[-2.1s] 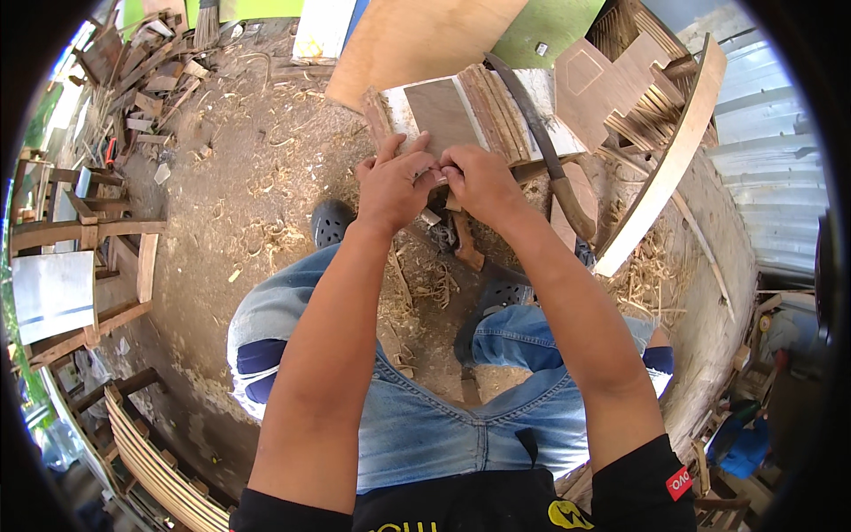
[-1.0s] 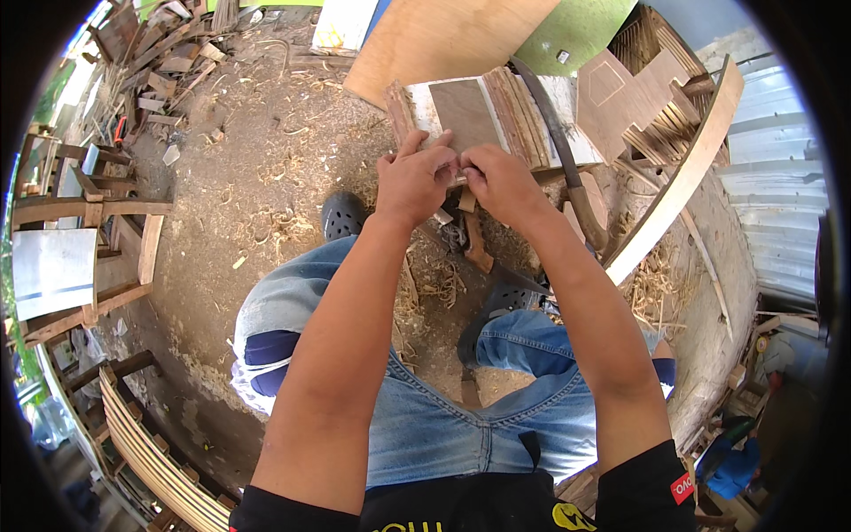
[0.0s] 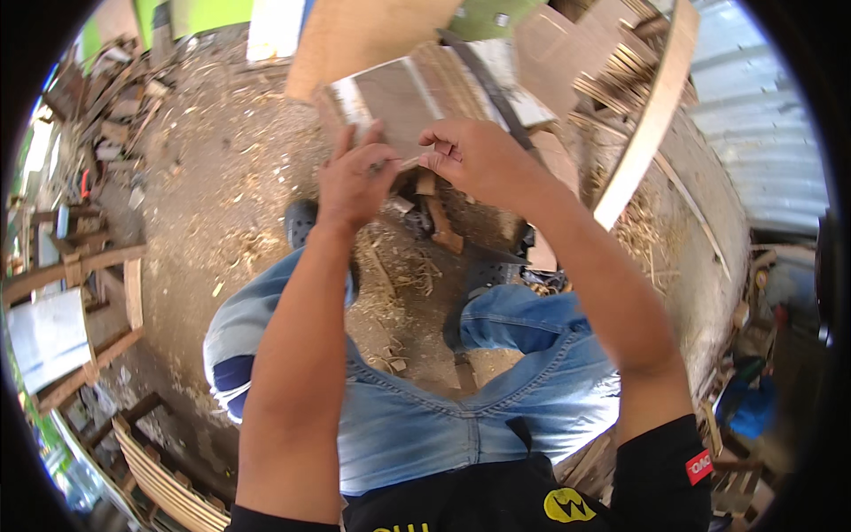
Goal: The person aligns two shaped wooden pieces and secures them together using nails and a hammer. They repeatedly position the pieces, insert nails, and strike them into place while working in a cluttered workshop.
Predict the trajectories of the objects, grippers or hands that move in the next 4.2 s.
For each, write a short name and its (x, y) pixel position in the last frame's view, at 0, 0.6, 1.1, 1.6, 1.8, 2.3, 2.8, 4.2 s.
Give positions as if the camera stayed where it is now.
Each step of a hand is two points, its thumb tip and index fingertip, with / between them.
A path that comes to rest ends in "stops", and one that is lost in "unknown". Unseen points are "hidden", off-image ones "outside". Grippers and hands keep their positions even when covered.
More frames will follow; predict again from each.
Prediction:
claw hammer with wooden handle: hidden (579, 287) (569, 286) (688, 258) (638, 187) (441, 177) (449, 159) (453, 157)
small stacked brown plywood pieces: (395, 106) (372, 120) (378, 116) (398, 114) (397, 111) stops
small metal nails: (378, 166) (335, 171) (338, 175) (366, 170) (374, 167) stops
left hand: (397, 166)/(392, 160) (357, 165)/(358, 165) (362, 172)/(365, 167) (388, 166)/(388, 159) (397, 162)/(396, 158) stops
right hand: (430, 159)/(432, 144) (605, 267)/(600, 264) (545, 305)/(565, 300) (659, 289)/(675, 272) (629, 243)/(648, 197) (463, 224)/(458, 172) (467, 210)/(465, 159) (470, 201)/(468, 150)

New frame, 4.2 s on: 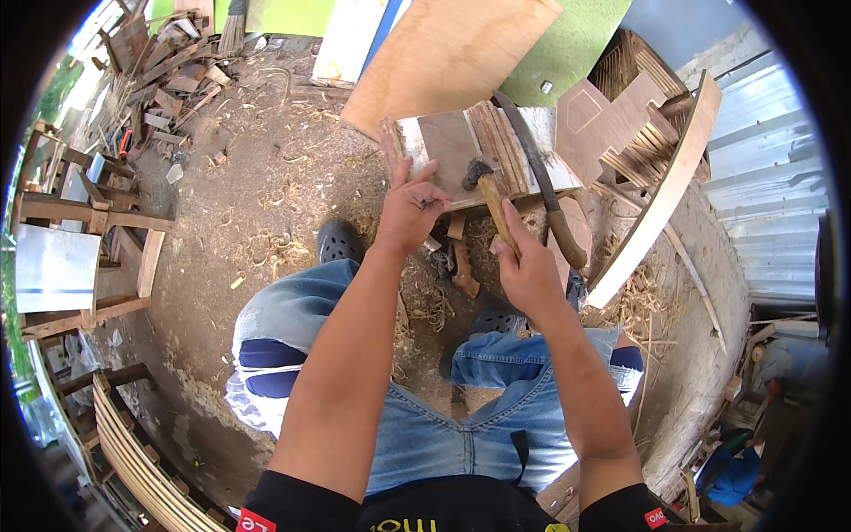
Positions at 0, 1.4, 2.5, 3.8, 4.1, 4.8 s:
claw hammer with wooden handle: (495, 206) (492, 212) (487, 221) (477, 225) stops
left hand: (443, 207)/(445, 202) (448, 190)/(441, 144) stops
right hand: (500, 247)/(505, 203) (500, 252)/(506, 207) (499, 262)/(503, 215) (496, 265)/(498, 219) stops

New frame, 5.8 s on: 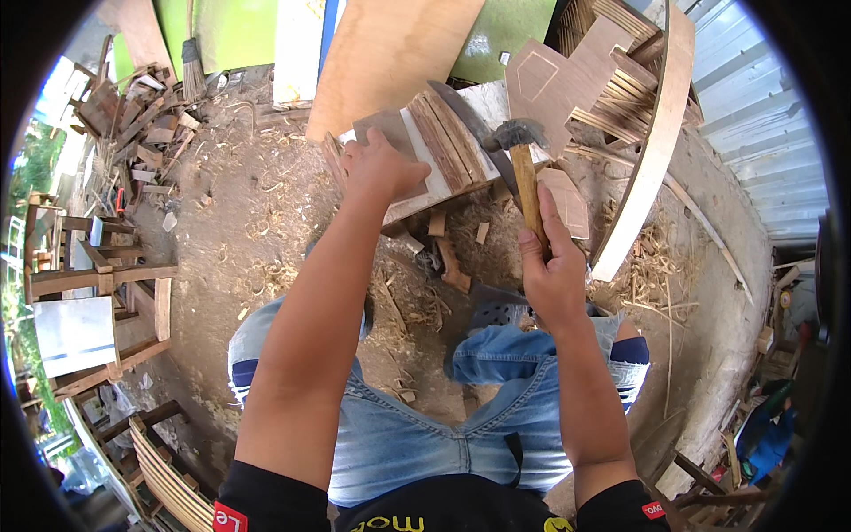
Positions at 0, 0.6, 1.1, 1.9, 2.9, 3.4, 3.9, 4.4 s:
claw hammer with wooden handle: (527, 186) (593, 180) (603, 180) (569, 181) (533, 187) (532, 187) (530, 186) (521, 191)
left hand: (421, 172)/(367, 137) (488, 136)/(483, 132) (481, 135)/(478, 136) (397, 160)/(401, 153) (416, 188)/(415, 182) (421, 188)/(420, 186) stops
right hand: (525, 230)/(541, 184) (581, 214)/(603, 179) (590, 218)/(611, 183) (561, 217)/(581, 174) (528, 225)/(544, 180) (528, 226)/(546, 178) (526, 226)/(544, 178) (517, 232)/(534, 184)

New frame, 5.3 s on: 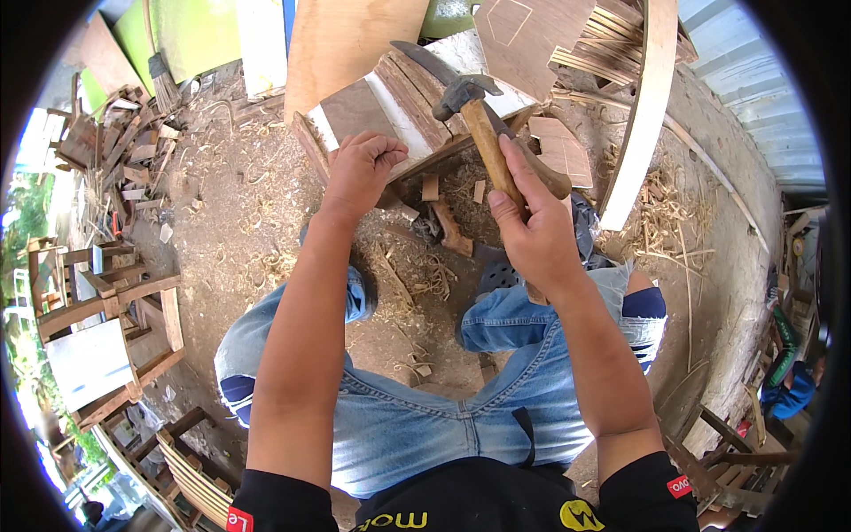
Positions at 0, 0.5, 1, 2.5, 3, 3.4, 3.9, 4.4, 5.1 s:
claw hammer with wooden handle: (488, 146) (454, 172) (434, 174) (455, 153) (436, 174) (437, 165) (438, 167) (436, 176) (435, 166)
left hand: (401, 154)/(401, 153) (401, 157)/(400, 153) (403, 161)/(398, 153) (393, 162)/(393, 152) (400, 162)/(396, 152) (395, 171)/(401, 156) (396, 171)/(402, 158) (392, 166)/(403, 148) (392, 162)/(396, 140)
right hand: (492, 193)/(502, 138) (470, 219)/(468, 163) (457, 221)/(449, 165) (473, 206)/(471, 154) (457, 220)/(449, 164) (460, 212)/(449, 158) (460, 218)/(450, 164) (460, 225)/(450, 172) (460, 216)/(450, 164)

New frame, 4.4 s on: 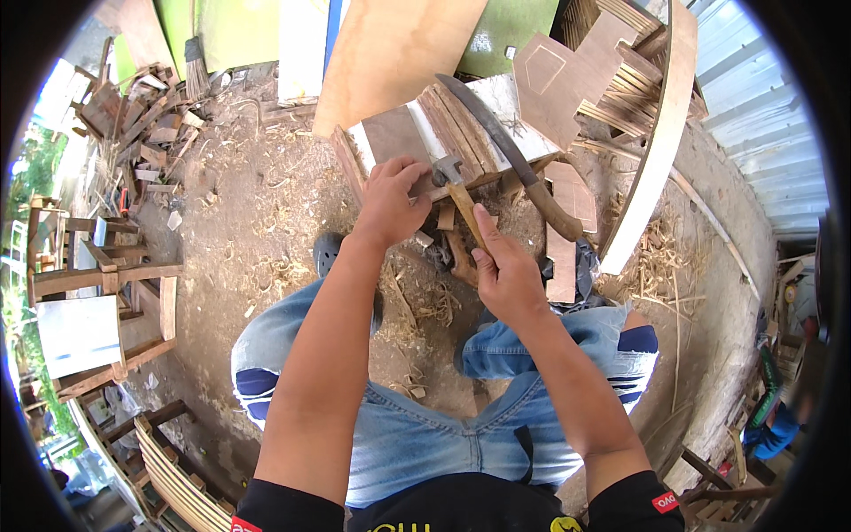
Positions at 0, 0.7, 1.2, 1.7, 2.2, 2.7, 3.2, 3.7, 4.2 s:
claw hammer with wooden handle: (465, 207) (467, 198) (461, 202) (464, 199) (465, 204) (467, 204) (490, 191) (559, 170) (585, 169)
small stacked brown plywood pieces: (398, 145) (397, 145) (397, 144) (397, 145) (397, 143) (397, 144) (397, 146) (389, 119) (401, 147)
left hand: (421, 192)/(433, 176) (421, 188)/(428, 168) (422, 189)/(428, 170) (421, 189)/(428, 170) (421, 189)/(429, 170) (422, 188)/(428, 170) (424, 194)/(429, 174) (403, 152)/(404, 151) (420, 189)/(415, 187)
right hand: (480, 255)/(479, 205) (483, 247)/(482, 198) (481, 254)/(476, 203) (481, 251)/(476, 199) (483, 253)/(478, 203) (483, 252)/(476, 203) (499, 236)/(504, 186) (553, 218)/(571, 173) (576, 210)/(601, 165)

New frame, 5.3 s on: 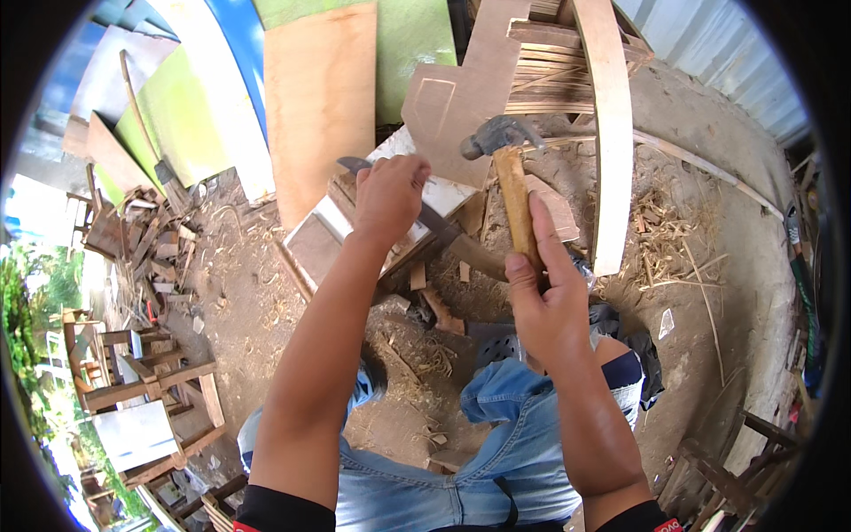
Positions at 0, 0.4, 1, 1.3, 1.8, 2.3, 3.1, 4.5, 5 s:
claw hammer with wooden handle: (516, 199) (496, 211) (446, 227) (449, 228) (452, 231) (452, 230) (374, 302) stops
small metal nails: hidden hidden (333, 291) (335, 290) (336, 288) (338, 289) (341, 292) (350, 303) (351, 295)
left hand: (420, 173)/(421, 171) (323, 261)/(323, 250) (356, 280)/(358, 275) (356, 280)/(357, 273) (353, 279)/(355, 274) (354, 280)/(354, 275) (357, 281)/(355, 274) (361, 299)/(363, 286) (365, 289)/(360, 281)
right hand: (513, 255)/(535, 196) (494, 262)/(509, 206) (454, 273)/(462, 214) unknown

